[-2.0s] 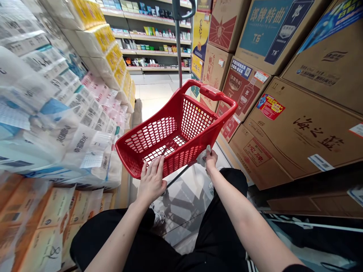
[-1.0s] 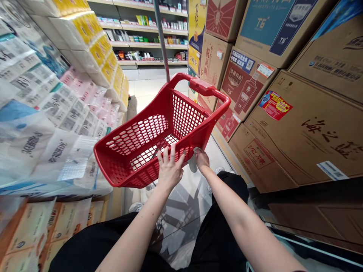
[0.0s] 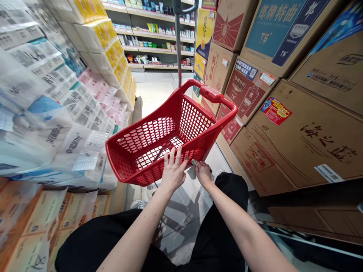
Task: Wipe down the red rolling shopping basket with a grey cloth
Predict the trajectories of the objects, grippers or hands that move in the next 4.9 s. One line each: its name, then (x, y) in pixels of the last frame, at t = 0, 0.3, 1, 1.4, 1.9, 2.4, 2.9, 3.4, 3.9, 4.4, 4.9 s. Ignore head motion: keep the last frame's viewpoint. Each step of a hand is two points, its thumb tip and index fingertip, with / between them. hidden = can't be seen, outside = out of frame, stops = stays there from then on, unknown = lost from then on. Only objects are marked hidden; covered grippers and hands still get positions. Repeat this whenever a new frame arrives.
red rolling shopping basket: (169, 137) (170, 137) (168, 139) (165, 141) (164, 141) (163, 143) (165, 143) (165, 141) (168, 139) (170, 136) (175, 136)
grey cloth: (193, 169) (196, 160) (191, 159) (187, 163) (200, 143) (185, 154) (194, 155) (180, 164) (180, 164) (196, 148) (183, 166)
left hand: (185, 172)/(189, 158) (185, 174)/(190, 162) (171, 172)/(175, 153) (170, 174)/(173, 154) (163, 170)/(163, 159) (164, 171)/(164, 160) (153, 177)/(153, 178) (158, 177)/(158, 178) (163, 175)/(163, 176) (158, 181)/(157, 184) (167, 181)/(167, 183)
right hand: (197, 165)/(195, 160) (203, 154)/(202, 151) (193, 156)/(192, 153) (194, 156)/(194, 153) (191, 142)/(190, 136) (175, 157)/(174, 154) (188, 152)/(188, 147) (173, 164)/(172, 159) (173, 164)/(173, 160) (188, 150)/(188, 146) (176, 168)/(174, 164)

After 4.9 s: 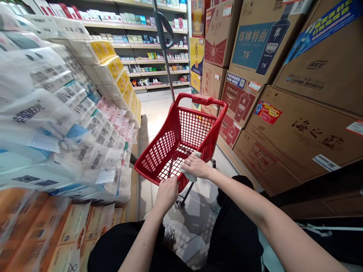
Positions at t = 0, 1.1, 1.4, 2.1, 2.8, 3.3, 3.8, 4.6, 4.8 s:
grey cloth: (190, 168) (193, 170) (195, 168) (197, 168) (200, 173) (200, 175) (201, 171) (200, 171) (199, 174)
left hand: (177, 183)/(178, 185) (171, 184)/(174, 179) (174, 185)/(177, 184) (179, 182)/(180, 182) (171, 185)/(175, 181) (178, 185)/(180, 182) (174, 184)/(181, 174) stops
right hand: (184, 170)/(182, 168) (190, 170)/(186, 168) (193, 173)/(189, 173) (190, 178)/(189, 177) (192, 183)/(194, 178) (187, 186)/(187, 178) (190, 178)/(188, 176) (190, 178)/(189, 176) (185, 180)/(184, 178)

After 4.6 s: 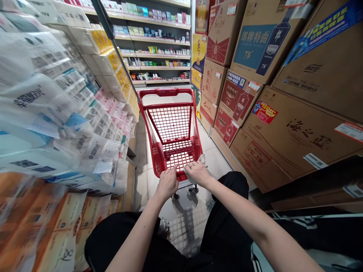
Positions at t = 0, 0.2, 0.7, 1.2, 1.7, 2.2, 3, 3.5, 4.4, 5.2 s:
grey cloth: (197, 164) (196, 167) (201, 166) (197, 172) (198, 166) (197, 164) (199, 171) (201, 171) (203, 168) (198, 165)
left hand: (177, 179)/(179, 165) (176, 180)/(180, 165) (176, 181)/(177, 173) (171, 182)/(174, 176) (183, 179)/(181, 178) (186, 176)/(183, 178) (187, 175)/(185, 177) (190, 173)/(187, 176) (190, 174)/(192, 170) (188, 173)/(189, 170)
right hand: (188, 170)/(187, 169) (183, 172)/(182, 170) (195, 168)/(194, 167) (191, 173)/(190, 168) (197, 171)/(200, 160) (198, 166)/(202, 157) (205, 168)/(206, 160) (205, 166)/(205, 158) (207, 167)/(206, 163) (200, 169)/(199, 163)

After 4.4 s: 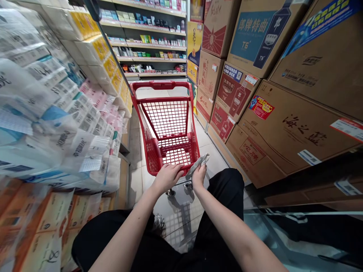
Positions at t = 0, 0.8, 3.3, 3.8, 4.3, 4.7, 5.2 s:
grey cloth: (196, 165) (190, 162) (176, 181) (175, 179) (177, 177) (189, 167) (190, 167)
right hand: (200, 164)/(199, 160) (193, 167)/(191, 160) (170, 176)/(174, 172) (170, 175)/(174, 171) (173, 175)/(176, 172) (192, 165)/(191, 162) (192, 167)/(188, 164)

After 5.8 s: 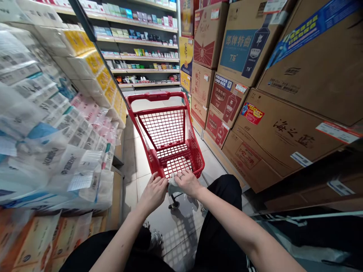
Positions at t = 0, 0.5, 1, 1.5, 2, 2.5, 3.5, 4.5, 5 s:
red rolling shopping basket: (168, 142) (170, 143) (165, 144) (155, 146) (154, 146) (157, 145) (157, 146) (161, 144) (162, 142)
grey cloth: (175, 184) (195, 172) (197, 169) (192, 165) (196, 164) (192, 173) (184, 182) (195, 169) (176, 184)
left hand: (168, 185)/(168, 188) (175, 184)/(172, 188) (178, 186)/(176, 187) (176, 178)/(173, 182) (176, 180)/(173, 184) (180, 180)/(176, 185) (175, 179)/(180, 169) (166, 176)/(172, 168) (169, 178)/(173, 172)
right hand: (177, 180)/(175, 179) (193, 171)/(195, 167) (197, 165)/(197, 162) (195, 164)/(195, 155) (199, 164)/(203, 153) (193, 174)/(200, 163) (183, 181)/(181, 179) (196, 167)/(193, 166) (179, 182)/(176, 178)

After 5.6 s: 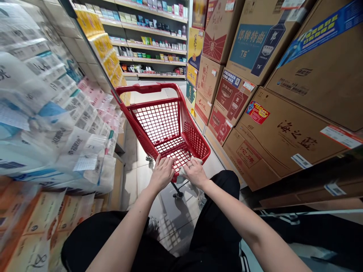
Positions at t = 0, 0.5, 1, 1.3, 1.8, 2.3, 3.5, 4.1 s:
red rolling shopping basket: (167, 133) (166, 133) (168, 132) (168, 132) (165, 131) (162, 131) (153, 130) (157, 131)
grey cloth: (183, 174) (192, 168) (191, 169) (191, 170) (193, 167) (200, 163) (191, 166) (196, 166)
left hand: (173, 168)/(178, 160) (179, 166)/(181, 162) (177, 167)/(177, 162) (179, 166)/(178, 163) (185, 165)/(182, 163) (187, 163)/(184, 161) (188, 165)/(189, 158) (192, 164)/(193, 157)
right hand: (183, 174)/(185, 167) (187, 171)/(188, 166) (188, 170)/(188, 166) (186, 170)/(189, 166) (192, 167)/(191, 165) (203, 160)/(196, 156) (192, 163)/(191, 160) (198, 162)/(196, 160)

